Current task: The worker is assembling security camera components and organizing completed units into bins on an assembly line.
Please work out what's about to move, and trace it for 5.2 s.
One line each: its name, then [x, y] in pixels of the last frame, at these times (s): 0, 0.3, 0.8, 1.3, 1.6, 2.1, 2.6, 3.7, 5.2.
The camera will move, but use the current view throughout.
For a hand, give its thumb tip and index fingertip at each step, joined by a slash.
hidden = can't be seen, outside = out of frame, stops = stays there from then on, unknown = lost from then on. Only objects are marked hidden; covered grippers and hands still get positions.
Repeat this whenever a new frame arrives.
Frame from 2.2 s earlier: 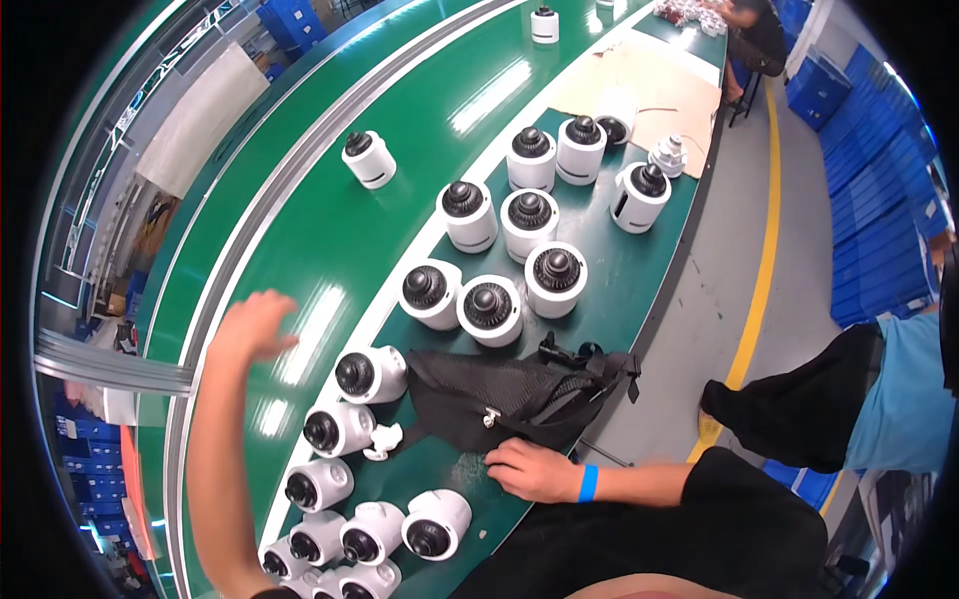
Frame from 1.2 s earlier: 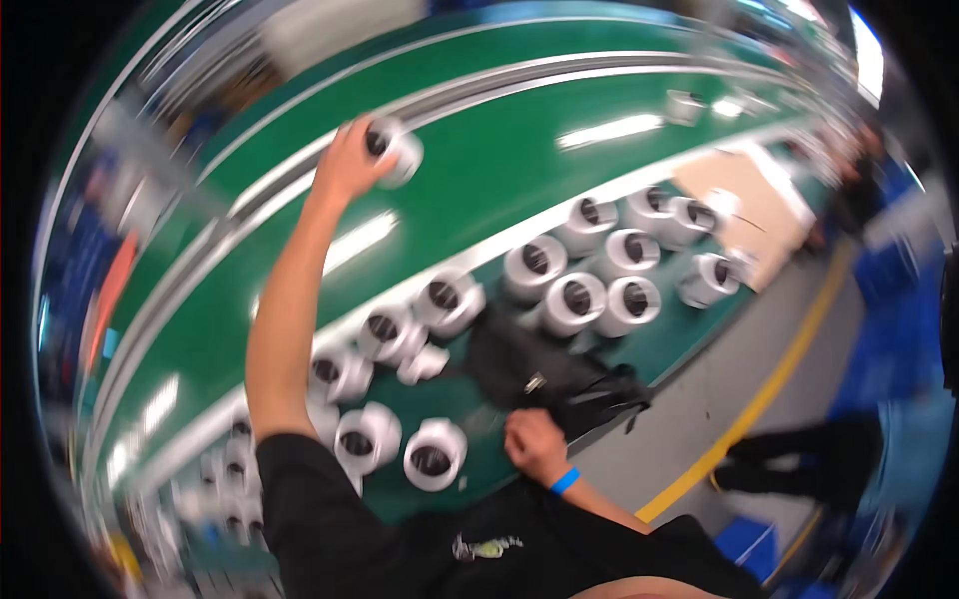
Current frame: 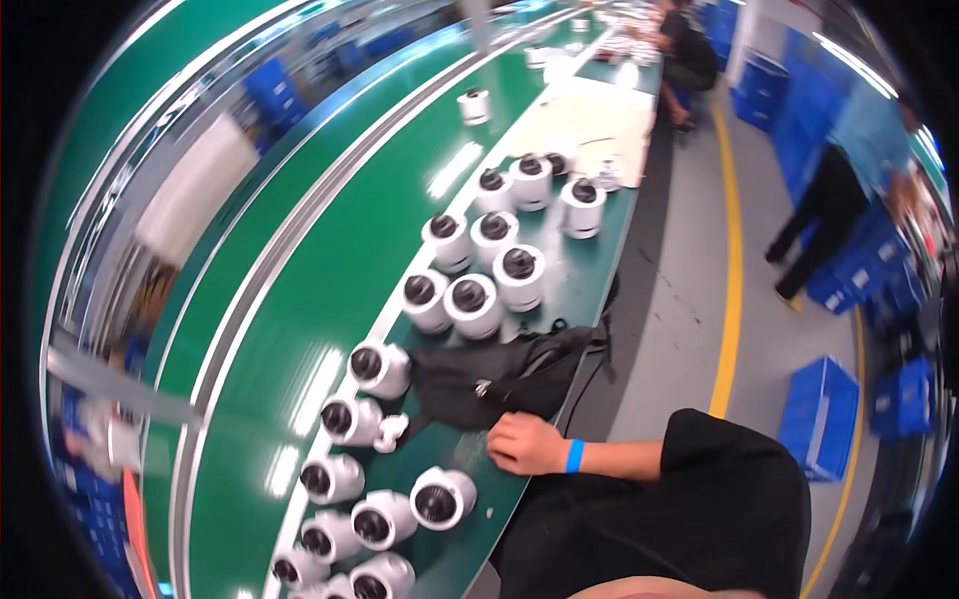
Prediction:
left hand: [293, 580]/[285, 572] [478, 558]/[473, 548] [490, 517]/[490, 514] [480, 556]/[481, 555] [474, 579]/[475, 578] [475, 584]/[476, 584] [475, 543]/[477, 543] [503, 593]/[506, 592] outside
right hand: [501, 452]/[504, 447] [506, 451]/[508, 445] [506, 449]/[510, 444] [506, 449]/[510, 445] [508, 446]/[511, 443] [510, 444]/[503, 439] [516, 445]/[506, 443] [517, 460]/[495, 445] [524, 452]/[499, 437]

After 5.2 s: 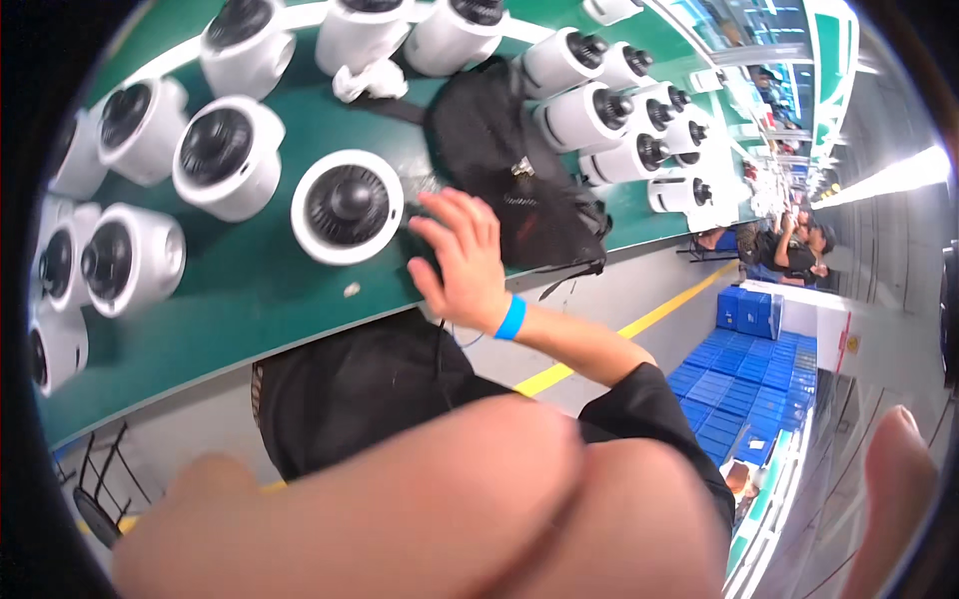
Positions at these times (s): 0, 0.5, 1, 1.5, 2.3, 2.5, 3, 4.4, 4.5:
white dome camera: [348, 207] [348, 207] [348, 207] [348, 207] [348, 141] [343, 111] stops
right hand: [416, 266]/[419, 222] [397, 279]/[399, 236] [411, 272]/[411, 233] [400, 279]/[402, 239] [407, 275]/[407, 242] [403, 276]/[404, 247] [391, 269]/[400, 237] [472, 193]/[468, 176] [471, 133]/[466, 110]

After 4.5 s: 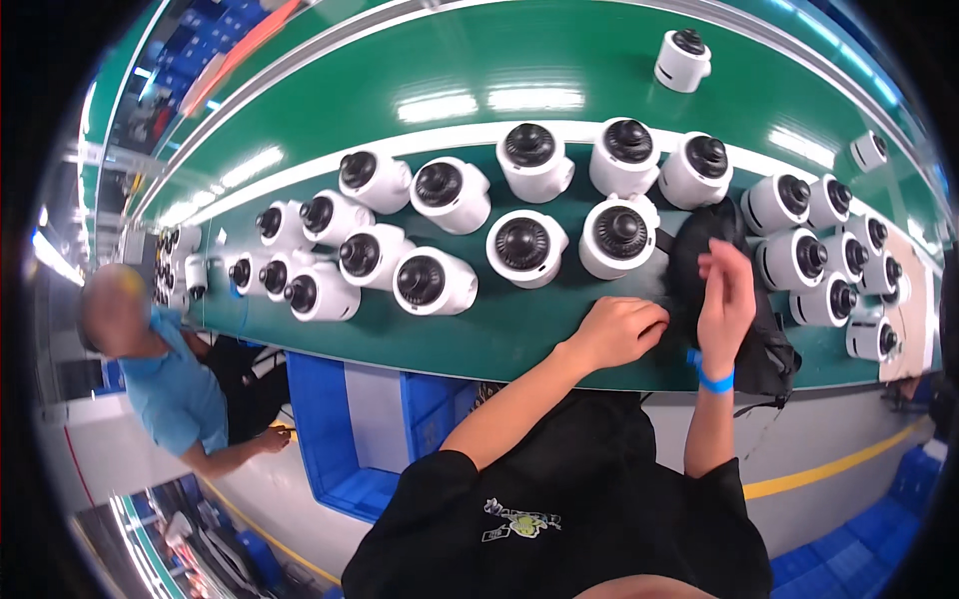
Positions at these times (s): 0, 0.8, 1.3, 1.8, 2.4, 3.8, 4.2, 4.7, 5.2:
white dome camera: [682, 60] [682, 60] [682, 60] [638, 23] [299, 420] [415, 365] stops
white dome camera: [433, 282] [433, 282] [433, 282] [433, 282] [433, 282] [461, 256] [396, 418] [411, 414] [427, 378]
left hand: [661, 329]/[662, 323] [676, 332]/[677, 319] [639, 48]/[632, 2] [610, 52]/outside [299, 418]/[284, 430] [500, 280]/[442, 238] [421, 433]/[356, 429] [412, 410]/[395, 415] [438, 391]/[418, 368]
right hand: [714, 270]/[712, 251] [665, 218]/[667, 203] [648, 231]/[651, 211] [648, 233]/[652, 211] [683, 207]/[692, 180] [661, 336]/[673, 308] [668, 333]/[678, 307] [673, 327]/[681, 301] [681, 331]/[689, 304]

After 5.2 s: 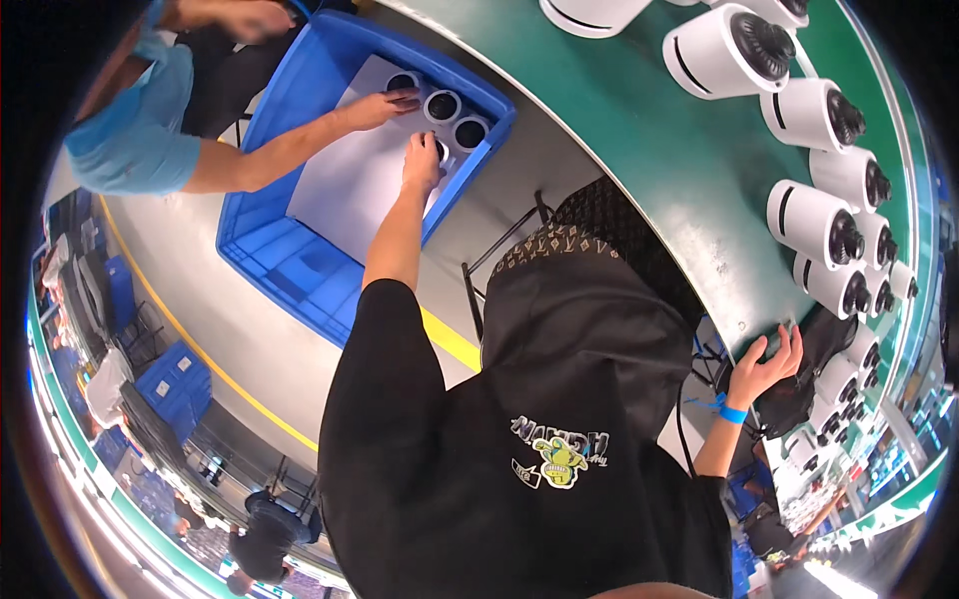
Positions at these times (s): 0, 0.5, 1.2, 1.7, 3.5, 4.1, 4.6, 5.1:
white dome camera: [830, 283] [830, 283] [830, 283] [830, 283] [830, 283] [828, 269] [696, 326] [352, 217]
white dome camera: [814, 225] [814, 225] [814, 225] [814, 219] [431, 188] [417, 191] [417, 202] [417, 202]
white dome camera: [436, 153] [431, 167] [409, 154] [446, 157] [438, 165] stops
left hand: [436, 174]/[432, 136] [442, 180]/[417, 150] [434, 161]/[425, 138] [452, 177]/[428, 148] [440, 204]/[414, 180] [413, 195]/[395, 175] [656, 446]/[671, 291] [368, 226]/[333, 204]
right hand: [764, 336]/[782, 326] [763, 336]/[781, 324] [781, 320]/[812, 317] [805, 238]/[861, 250] [793, 332]/[817, 324] [814, 265]/[852, 293] [672, 292]/[749, 330] [804, 284]/[843, 295]

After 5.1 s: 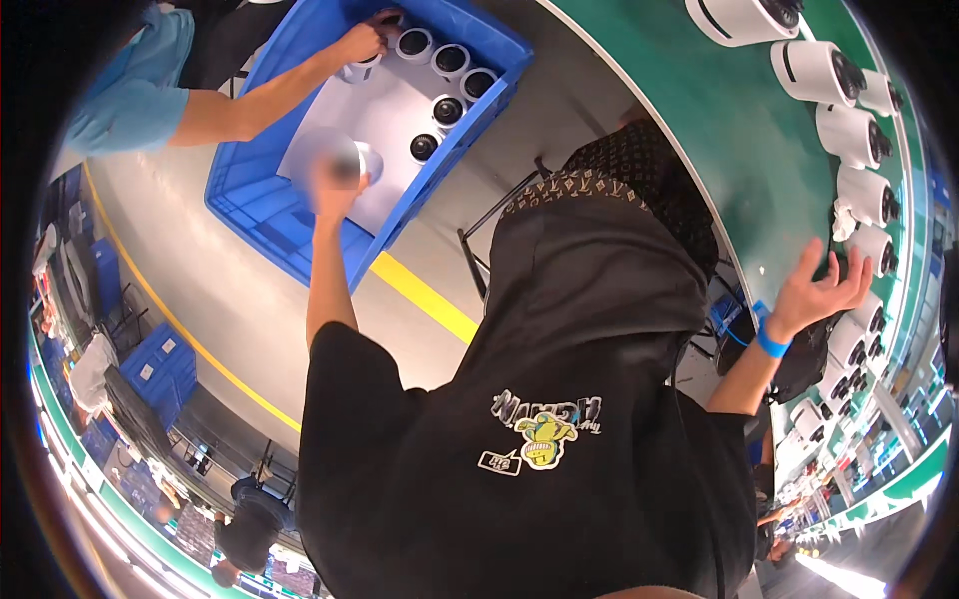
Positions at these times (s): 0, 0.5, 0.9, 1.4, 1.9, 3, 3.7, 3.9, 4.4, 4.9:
white dome camera: [352, 165] [389, 177] [390, 175] [408, 175] [400, 180] stops
white dome camera: [865, 196] [865, 196] [858, 190] [895, 238] [567, 195] [386, 209] [371, 216] stops
white dome camera: [871, 250] [871, 250] [871, 250] [871, 250] [871, 250] [871, 250] [881, 252] [900, 266] [496, 206] [335, 213]
left hand: [368, 175]/[333, 153] [403, 185]/[387, 163] [404, 181]/[381, 165] [424, 189]/[402, 170] [551, 312]/[519, 169] [380, 194]/[390, 199] [285, 213]/[282, 212] [289, 242]/[285, 238] [524, 267]/[486, 175] [347, 205]/[318, 213]
right hand: [816, 234]/[853, 247] [817, 230]/[852, 238] [860, 179]/[899, 217] [905, 245]/[911, 263] [562, 247]/[541, 236] [810, 305]/[833, 304] [881, 242]/[892, 258] [895, 250]/[918, 280] [505, 270]/[474, 253] [639, 240]/[651, 188]

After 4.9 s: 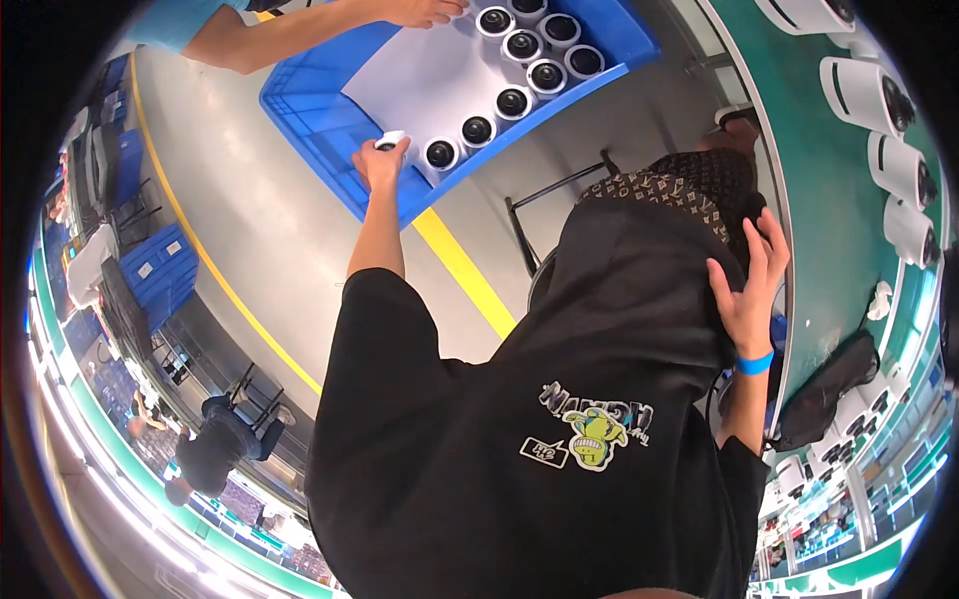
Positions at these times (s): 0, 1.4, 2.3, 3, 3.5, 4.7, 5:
white dome camera: [910, 234] [910, 234] [924, 265] [409, 75] [432, 126] [409, 125] [429, 123]
left hand: [408, 142]/[374, 142] [406, 164]/[396, 148] [707, 248]/[730, 233] [423, 72]/[386, 63] [452, 125]/[418, 113] [417, 133]/[401, 103] [433, 131]/[412, 104]
right hand: [713, 263]/[744, 219] [893, 390]/[904, 406] [894, 239]/[918, 247] [742, 290]/[785, 236] [806, 367]/[833, 349] [912, 355]/[917, 390] [920, 279]/[923, 314]

